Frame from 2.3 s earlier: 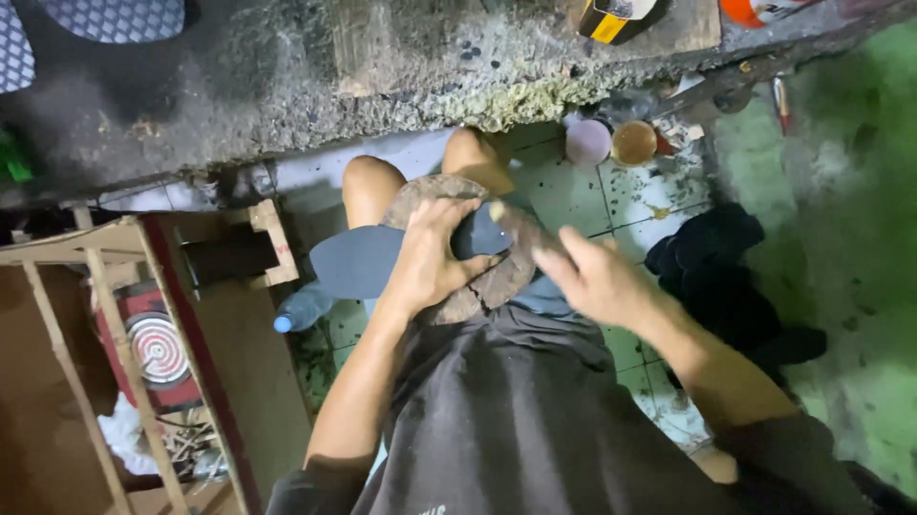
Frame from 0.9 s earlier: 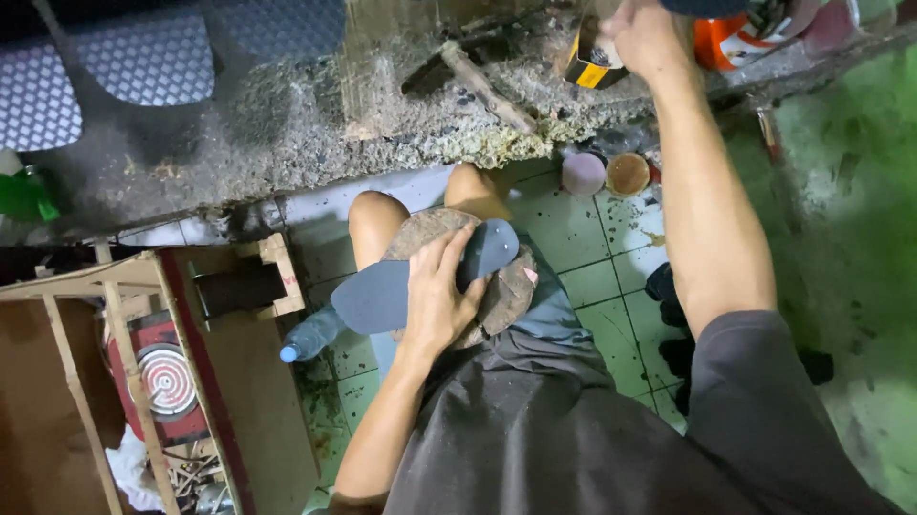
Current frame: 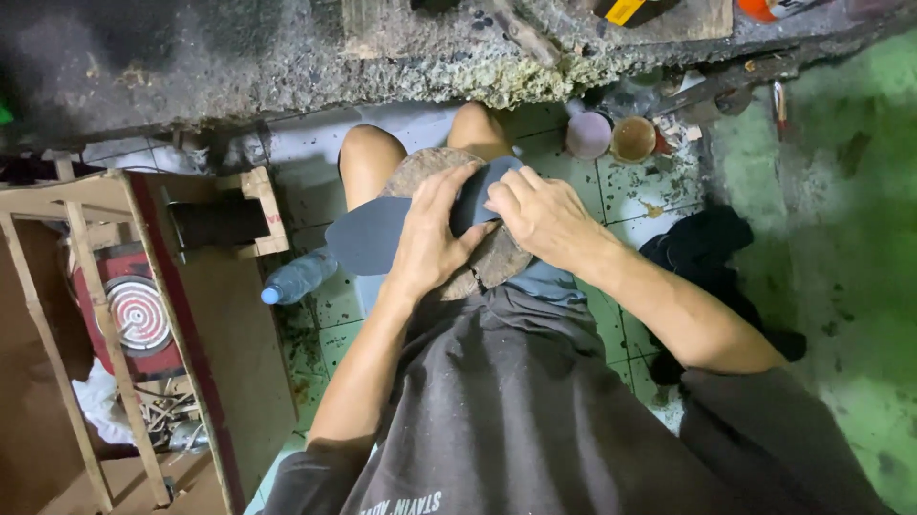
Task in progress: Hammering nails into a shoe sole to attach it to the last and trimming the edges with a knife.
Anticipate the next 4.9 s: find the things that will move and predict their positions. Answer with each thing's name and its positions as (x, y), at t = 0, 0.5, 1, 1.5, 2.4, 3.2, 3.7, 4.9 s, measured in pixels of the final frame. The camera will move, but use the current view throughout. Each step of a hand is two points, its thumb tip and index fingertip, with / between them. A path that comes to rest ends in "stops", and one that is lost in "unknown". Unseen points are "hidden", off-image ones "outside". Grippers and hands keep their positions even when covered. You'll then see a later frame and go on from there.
wooden-handled hammer: (519, 29) (519, 29) (523, 114) (632, 269) outside outside stops
left hand: (488, 226)/(475, 165) (491, 222)/(476, 165) (479, 219)/(459, 153) (482, 214)/(453, 147) (494, 212)/(466, 148) (480, 222)/(466, 158) stops
right hand: (495, 199)/(501, 201) (504, 131)/(504, 125) (525, 131)/(526, 105) (562, 258)/(572, 243) (512, 21)/(537, 27) outside (530, 113)/(520, 112) (516, 41)/(535, 58)

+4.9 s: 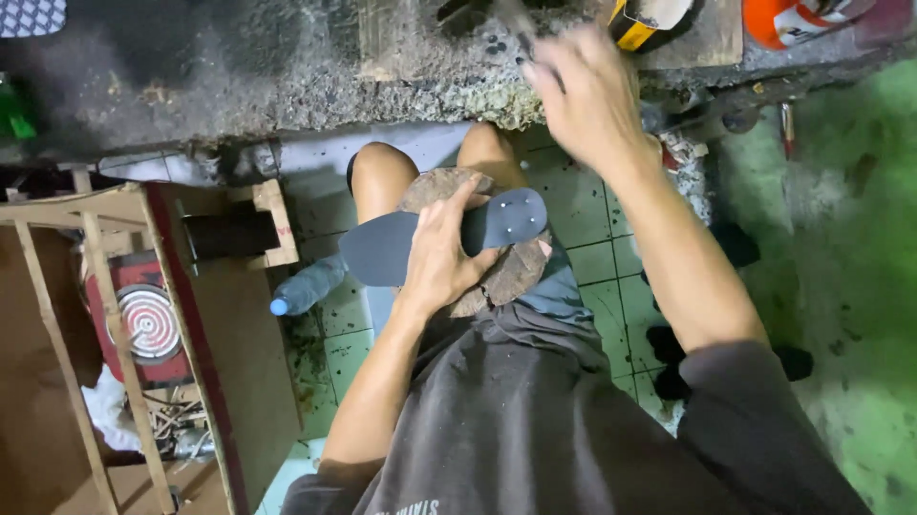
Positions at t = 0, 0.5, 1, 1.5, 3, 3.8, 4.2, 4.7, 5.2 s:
dark shoe sole: (441, 239) (441, 238) (438, 240) (446, 238) (473, 278) (484, 138) (529, 119) (645, 170) (701, 329)
wooden-handled hammer: (521, 31) (557, 174) (690, 267) (559, 225) (551, 28) stops
left hand: (493, 251)/(476, 180) (491, 248)/(463, 170) (491, 252)/(464, 167) (500, 251)/(475, 168) (460, 262)/(494, 244) (491, 236)/(490, 216) (491, 181)/(505, 198) (622, 187)/(592, 232) (665, 304)/(667, 278)
right hand: (532, 73)/(550, 88) (567, 191)/(561, 176) (637, 263)/(629, 267) (572, 256)/(584, 259) (533, 242)/(504, 225) (542, 181)/(497, 191) (550, 199)/(544, 184) (632, 194)/(607, 221) (743, 353)/(745, 352)

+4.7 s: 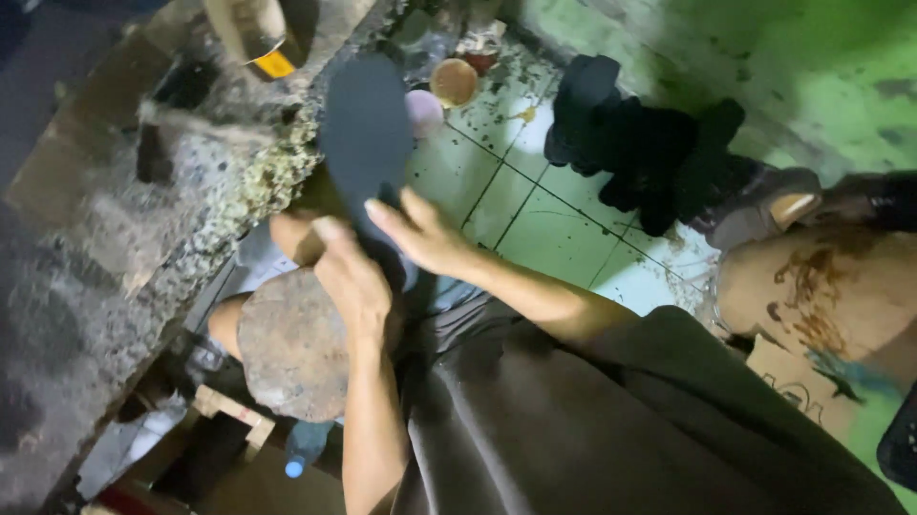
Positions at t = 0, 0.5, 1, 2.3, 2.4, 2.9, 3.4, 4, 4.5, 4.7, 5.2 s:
dark shoe sole: (370, 164) (590, 191) (591, 107) hidden hidden hidden hidden hidden hidden hidden hidden
dark shoe sole: hidden hidden hidden outside outside (235, 344) (264, 381) (289, 359) (282, 364) (276, 367) (270, 375)
left hand: (330, 221)/(369, 257) (494, 240)/(481, 214) (477, 281)/(478, 267) (306, 317)/(303, 314) (300, 322)/(298, 316) (129, 347)/(201, 260) (334, 347)/(270, 303) (343, 327)/(280, 294) (351, 322)/(293, 291) (345, 325)/(295, 294) (332, 327)/(285, 302)
right hand: (368, 199)/(394, 220) (631, 183)/(639, 176) (578, 196)/(584, 204) outside outside (358, 366)/(349, 378) (342, 278)/(320, 242) (321, 309)/(321, 275) (244, 40)/(243, 21) (265, 46)/(243, 22) (228, 20)/(264, 31)

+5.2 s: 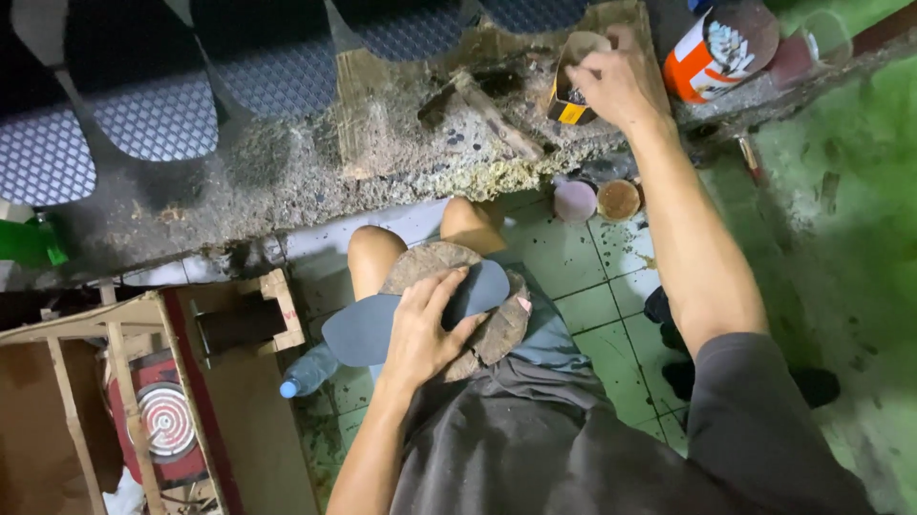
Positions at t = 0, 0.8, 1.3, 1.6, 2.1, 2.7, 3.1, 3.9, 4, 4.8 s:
wooden-handled hammer: (493, 113) (493, 113) (493, 113) (493, 113) (493, 113) (493, 113) (493, 113) (493, 113) (493, 113) (487, 141)
small metal nail: hidden (503, 270) (488, 279) (483, 283) (487, 278) hidden hidden (487, 285) stops
left hand: (482, 316)/(464, 272) (467, 310)/(446, 259) (466, 313)/(442, 258) (466, 311)/(442, 255) (464, 310)/(449, 262) (466, 310)/(449, 264) (461, 313)/(449, 264) (462, 315)/(452, 266) (461, 314)/(453, 266) (471, 305)/(449, 262)
right hand: (567, 70)/(578, 91) (516, 262)/(510, 249) (491, 274)/(493, 273) (487, 280)/(484, 278) (496, 183)/(502, 177) (476, 295)/(465, 289) (482, 302)/(470, 306) (493, 284)/(488, 280) (494, 283)/(487, 281) (482, 146)/(491, 110)

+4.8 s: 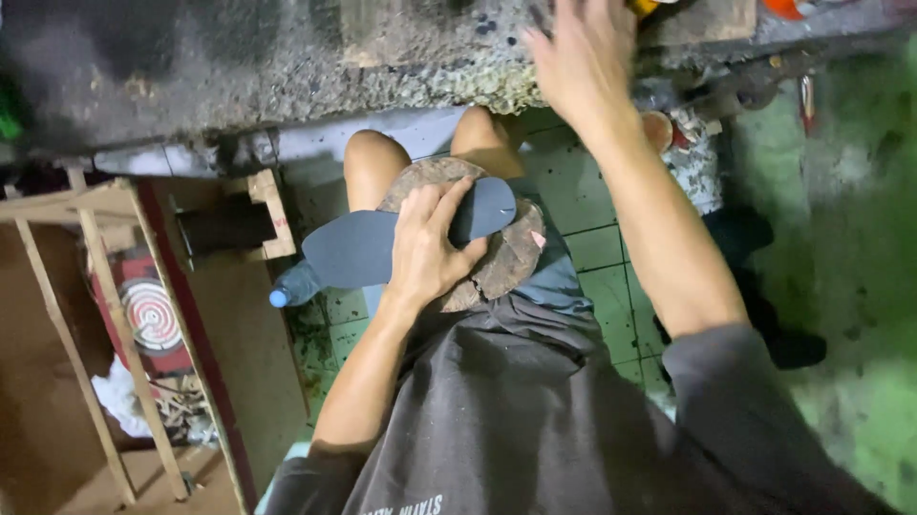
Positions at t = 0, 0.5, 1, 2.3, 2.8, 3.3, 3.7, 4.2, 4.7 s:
wooden-handled hammer: (545, 17) (647, 264) (583, 259) (517, 13) stops
left hand: (487, 233)/(467, 180) (477, 236)/(467, 178) (483, 233)/(471, 175) (490, 196)/(470, 193) (484, 203)/(475, 193) (480, 205)/(479, 193) (455, 189)/(464, 195) (446, 181)/(454, 202) (498, 255)/(476, 197)
right hand: (524, 34)/outside (610, 292)/(593, 275) (550, 257)/(556, 261) outside unknown

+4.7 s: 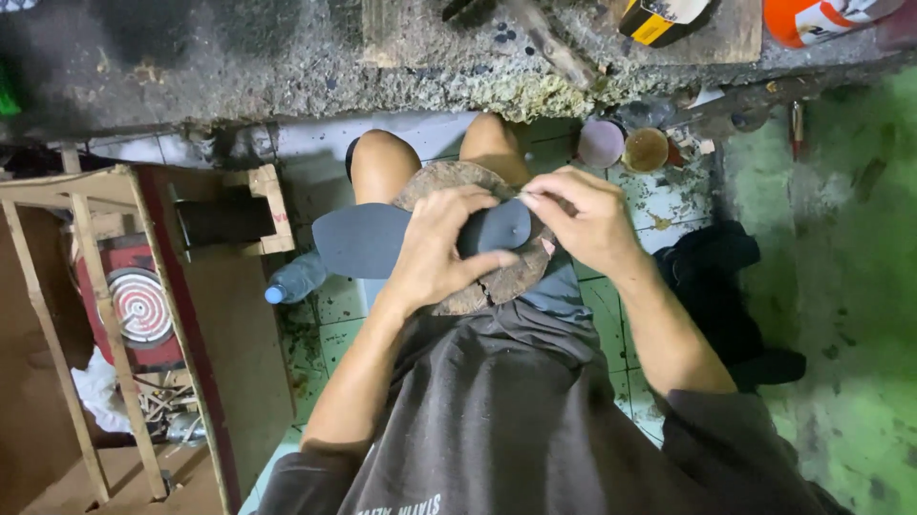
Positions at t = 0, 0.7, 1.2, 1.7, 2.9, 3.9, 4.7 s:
wooden-handled hammer: (550, 40) (550, 40) (550, 40) (537, 11) (541, 252) (551, 17) (551, 17)
left hand: (514, 260)/(496, 201) (488, 258)/(485, 189) (491, 253)/(488, 186) (491, 262)/(485, 194) (491, 259)/(493, 200) (507, 231)/(498, 201) (497, 232)/(483, 162)
right hand: (527, 195)/(524, 192) (529, 208)/(518, 203) (523, 215)/(527, 220) (518, 27)/outside (552, 269)/(571, 263) (656, 8)/(655, 2) (526, 205)/(518, 203)

